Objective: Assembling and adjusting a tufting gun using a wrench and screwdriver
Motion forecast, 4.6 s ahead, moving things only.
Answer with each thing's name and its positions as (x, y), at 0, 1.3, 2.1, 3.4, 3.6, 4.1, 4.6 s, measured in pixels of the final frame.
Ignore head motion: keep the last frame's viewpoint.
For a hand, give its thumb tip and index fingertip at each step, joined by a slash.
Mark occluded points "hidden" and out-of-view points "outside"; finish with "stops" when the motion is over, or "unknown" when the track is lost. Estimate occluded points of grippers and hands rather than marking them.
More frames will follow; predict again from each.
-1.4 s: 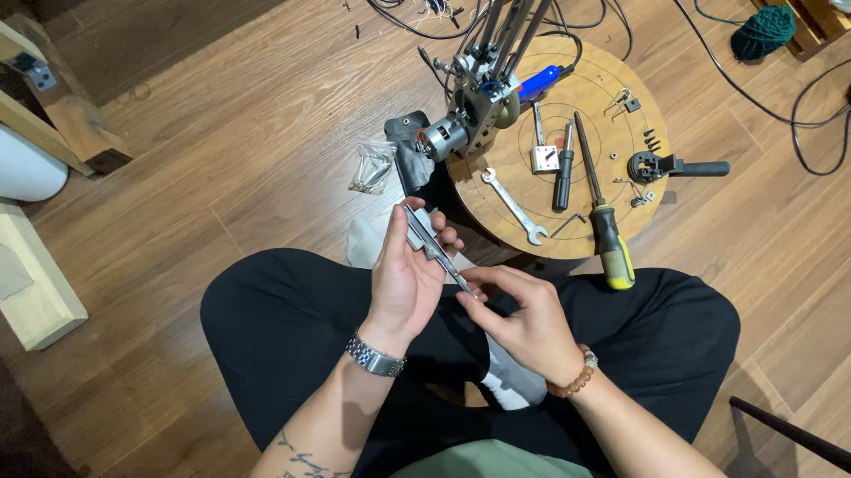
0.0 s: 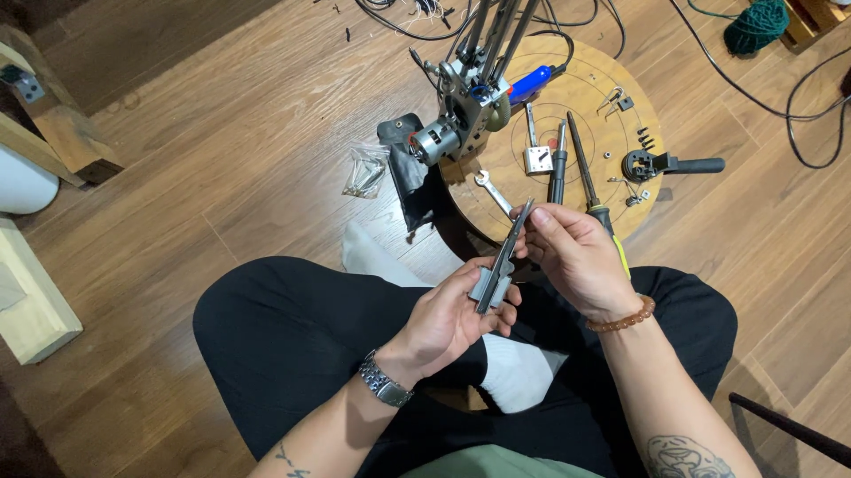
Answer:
metal slider block with scissor blades: (500, 268) (495, 264) (492, 263) (492, 265) (490, 264) (494, 260) (481, 260)
left hand: (477, 271)/(507, 265) (473, 271)/(495, 265) (470, 269)/(489, 263) (470, 270)/(488, 267) (467, 268)/(484, 266) (487, 277)/(493, 271) (466, 262)/(487, 258)
right hand: (535, 213)/(515, 211) (530, 210)/(516, 207) (531, 210)/(516, 208) (529, 214)/(515, 209) (529, 214)/(514, 212) (528, 215)/(514, 212) (494, 256)/(504, 207)

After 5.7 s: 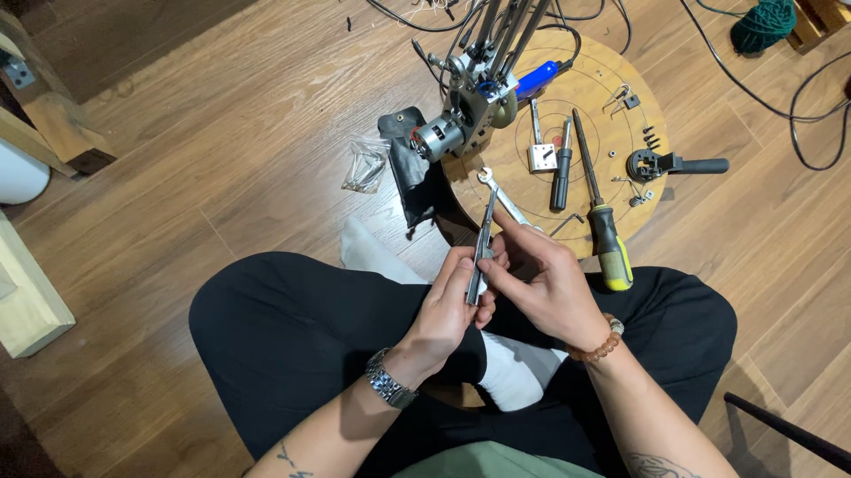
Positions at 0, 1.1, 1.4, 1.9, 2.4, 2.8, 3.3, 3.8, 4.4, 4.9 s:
metal slider block with scissor blades: (480, 256) (480, 257) (485, 260) (488, 264) (488, 262) (492, 266) (495, 270) (505, 269) (490, 279) (484, 278)
left hand: (467, 262)/(488, 259) (465, 261)/(486, 254) (469, 266)/(491, 259) (468, 269)/(492, 268) (471, 265)/(493, 260) (473, 268)/(499, 263) (477, 271)/(506, 258) (502, 293)/(500, 255) (502, 302)/(469, 260) (494, 300)/(465, 264)
right hand: (481, 267)/(488, 216) (505, 240)/(507, 201) (506, 230)/(505, 197) (504, 237)/(503, 204) (515, 233)/(511, 199) (517, 237)/(513, 206) (511, 240)/(514, 205) (529, 241)/(530, 217) (555, 243)/(544, 220) (541, 247)/(534, 214)

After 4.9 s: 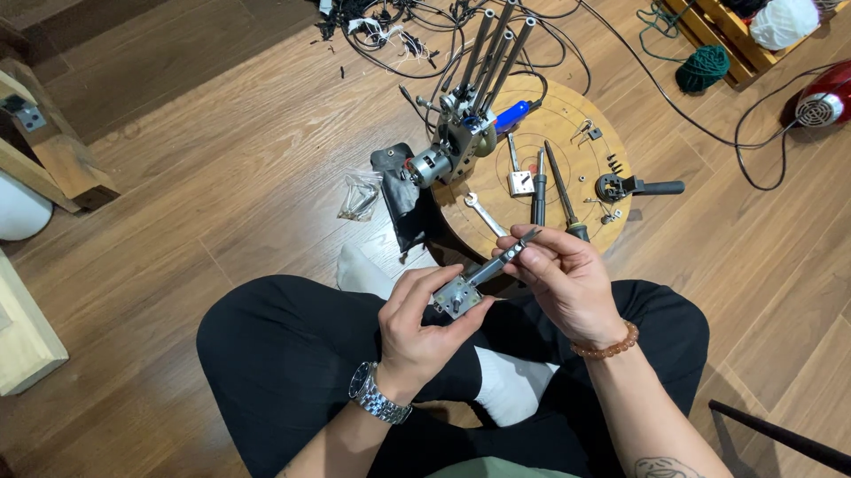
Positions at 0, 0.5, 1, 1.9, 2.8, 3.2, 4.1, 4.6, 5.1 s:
metal slider block with scissor blades: (475, 281) (476, 278) (457, 235) (403, 96) outside outside outside outside outside
left hand: (485, 298)/(457, 265) (486, 294)/(460, 260) (472, 266)/(447, 225) (456, 137)/(404, 87) (559, 12)/outside (558, 12)/outside (563, 11)/outside (554, 31)/outside (553, 31)/outside
right hand: (523, 252)/(515, 224) (522, 251)/(514, 225) (533, 217)/(522, 219) (538, 202)/(531, 195) (545, 189)/(531, 188) (554, 179)/(539, 180) (684, 171)/(676, 169) (587, 241)/(592, 234) (585, 225)/(591, 212)

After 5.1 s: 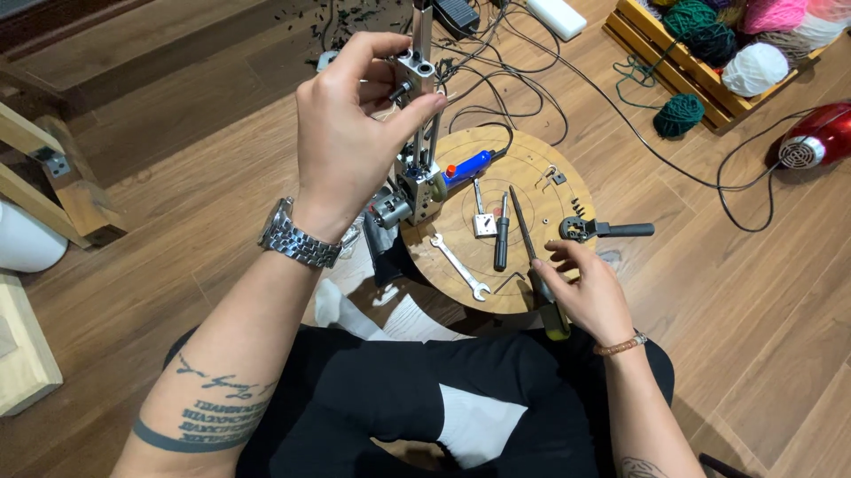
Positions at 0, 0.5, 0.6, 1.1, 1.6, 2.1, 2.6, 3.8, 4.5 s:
metal slider block with scissor blades: (418, 61) (415, 59) (414, 62) (405, 64) (411, 69) (409, 68) (431, 79) (444, 79) (446, 78)
tufting gun body with motor and guide rods: (419, 174) (419, 174) (419, 174) (419, 174) (415, 177) (418, 177) (428, 174) (435, 181) (434, 181)
left hand: (446, 99)/(413, 50) (432, 105)/(410, 40) (431, 108)/(408, 38) (387, 105)/(402, 43) (386, 106)/(405, 40) (387, 106)/(401, 41) (407, 111)/(416, 51) (417, 118)/(426, 61) (419, 119)/(425, 55)
right hand: (534, 263)/(544, 250) (480, 142)/(479, 116) (451, 115)/(449, 75) (404, 104)/(402, 76) (411, 117)/(410, 68) (415, 113)/(407, 65) (435, 116)/(439, 70) (459, 110)/(463, 76) (460, 112)/(467, 79)

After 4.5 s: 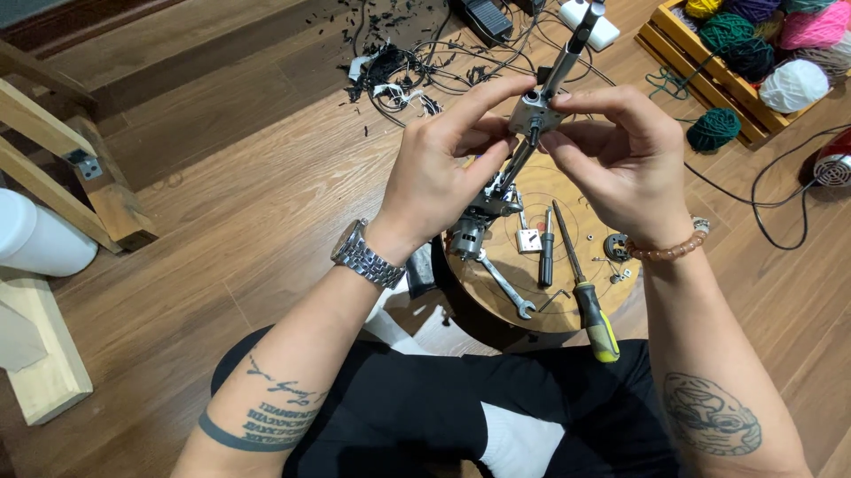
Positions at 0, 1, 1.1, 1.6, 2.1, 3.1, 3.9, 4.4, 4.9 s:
left hand: (506, 143)/(530, 80) (509, 139)/(539, 86) (510, 143)/(538, 84) (506, 148)/(535, 86) (507, 145)/(533, 82) (509, 145)/(535, 89) (519, 126)/(537, 89) (510, 144)/(538, 82) (508, 149)/(511, 89)
right hand: (547, 136)/(561, 104) (546, 143)/(564, 117) (546, 142)/(561, 113) (542, 140)/(560, 117) (548, 141)/(565, 116) (546, 146)/(571, 125) (543, 145)/(564, 123) (527, 148)/(555, 101) (536, 137)/(529, 86)

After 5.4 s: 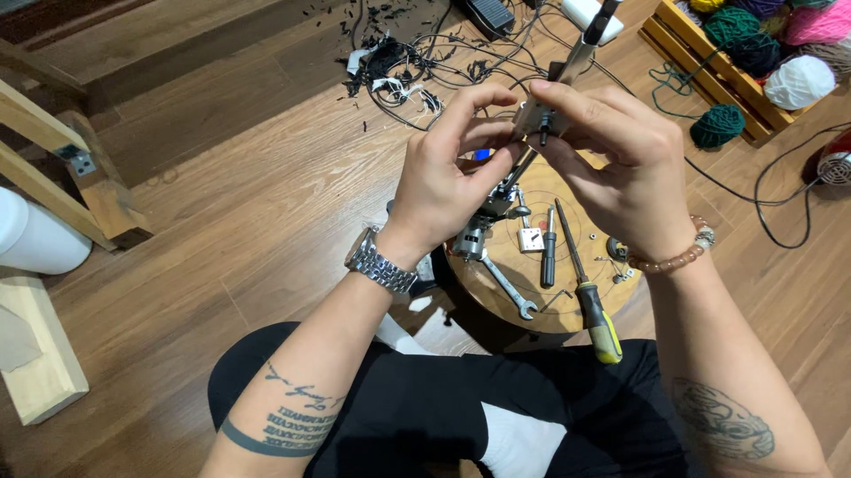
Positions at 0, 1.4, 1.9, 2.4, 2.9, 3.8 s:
left hand: (520, 152)/(514, 102) (524, 130)/(530, 83) (524, 130)/(534, 89) (524, 149)/(533, 97) (524, 140)/(534, 90) (522, 147)/(527, 96)
right hand: (549, 135)/(538, 87) (554, 139)/(531, 88) (552, 141)/(539, 92) (559, 142)/(562, 92) (554, 141)/(552, 88) (563, 119)/(550, 83)

